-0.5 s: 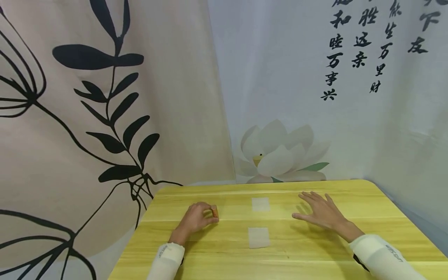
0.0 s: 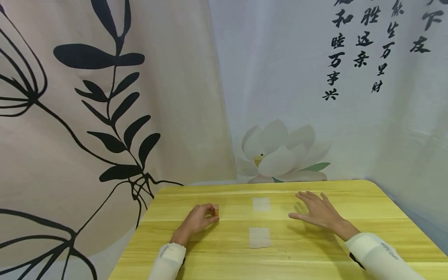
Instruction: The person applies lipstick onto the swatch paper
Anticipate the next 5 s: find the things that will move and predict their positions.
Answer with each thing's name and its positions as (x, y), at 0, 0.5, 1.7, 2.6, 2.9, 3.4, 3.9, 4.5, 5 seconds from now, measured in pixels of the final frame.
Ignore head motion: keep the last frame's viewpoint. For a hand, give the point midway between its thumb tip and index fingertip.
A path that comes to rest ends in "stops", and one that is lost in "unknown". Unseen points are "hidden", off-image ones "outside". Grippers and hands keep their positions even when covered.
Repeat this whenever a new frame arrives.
red lipstick tube: (216, 215) (219, 210) (230, 200) (236, 200) (236, 201) stops
orange-gold lipstick cap: (216, 208) (221, 204) (236, 196) (244, 196) (245, 197) (246, 197) (247, 197) stops
left hand: (214, 217) (218, 212) (231, 203) (237, 202) (238, 202) (239, 203) (241, 203) (241, 205) (238, 207)
right hand: (289, 204) (283, 201) (264, 198) (249, 197) (245, 197) (242, 198) (241, 201) stops

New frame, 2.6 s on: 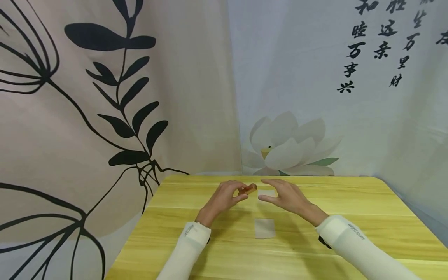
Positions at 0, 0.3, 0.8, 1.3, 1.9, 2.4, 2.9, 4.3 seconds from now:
orange-gold lipstick cap: (251, 188) (252, 189) (254, 189) (255, 190) (256, 191) (258, 191) (259, 189) (309, 195)
right hand: (256, 189) (253, 189) (250, 189) (249, 193) (250, 194) (252, 193) (253, 191) (300, 197)

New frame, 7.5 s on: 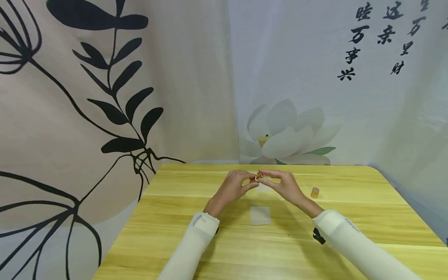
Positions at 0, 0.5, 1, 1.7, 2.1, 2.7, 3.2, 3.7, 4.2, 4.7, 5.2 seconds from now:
left hand: (254, 184) (255, 184) (254, 185) (255, 185) (256, 184) (255, 181) (250, 175) (249, 174) (249, 174) (251, 177) (252, 178)
right hand: (257, 176) (255, 177) (255, 178) (255, 177) (256, 176) (256, 175) (261, 178) (264, 179) (263, 181) stops

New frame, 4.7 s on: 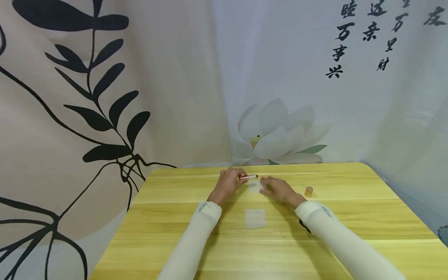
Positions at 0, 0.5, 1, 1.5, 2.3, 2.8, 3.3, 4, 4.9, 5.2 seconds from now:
red lipstick tube: (247, 177) (248, 179) (251, 180) (251, 182) (250, 187) (250, 188) (243, 182) (236, 186) (237, 194) (240, 194)
left hand: (243, 179) (245, 180) (247, 180) (247, 182) (247, 188) (246, 187) (238, 182) (231, 188) (232, 196) (235, 196)
right hand: (256, 185) (256, 185) (256, 185) (256, 185) (256, 186) (256, 185) (256, 185) (257, 192) (252, 213) (251, 210)

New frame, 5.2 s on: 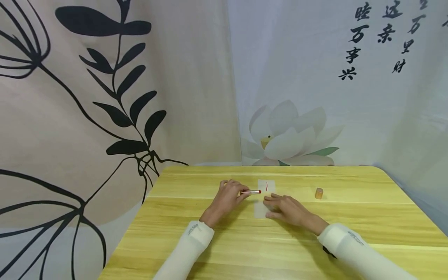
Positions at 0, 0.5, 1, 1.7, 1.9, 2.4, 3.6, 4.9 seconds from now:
red lipstick tube: (250, 192) (253, 194) (253, 197) (255, 199) (255, 200) (256, 204) (250, 194) (258, 175)
left hand: (245, 193) (248, 195) (249, 197) (251, 199) (251, 202) (251, 207) (246, 195) (251, 179)
right hand: (261, 208) (261, 204) (261, 204) (261, 204) (261, 204) (261, 204) (261, 202) (253, 177)

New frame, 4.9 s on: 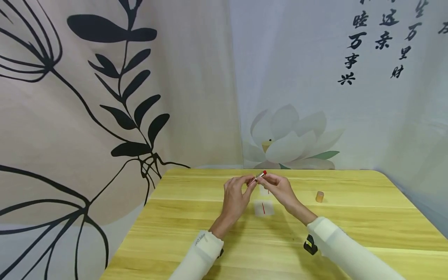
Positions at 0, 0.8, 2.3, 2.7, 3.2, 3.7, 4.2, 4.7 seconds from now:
red lipstick tube: (258, 177) (255, 186) stops
left hand: (251, 181) (252, 190) stops
right hand: (254, 179) (252, 186) (253, 188) (251, 188) (253, 187) (254, 189) (254, 189) (263, 185)

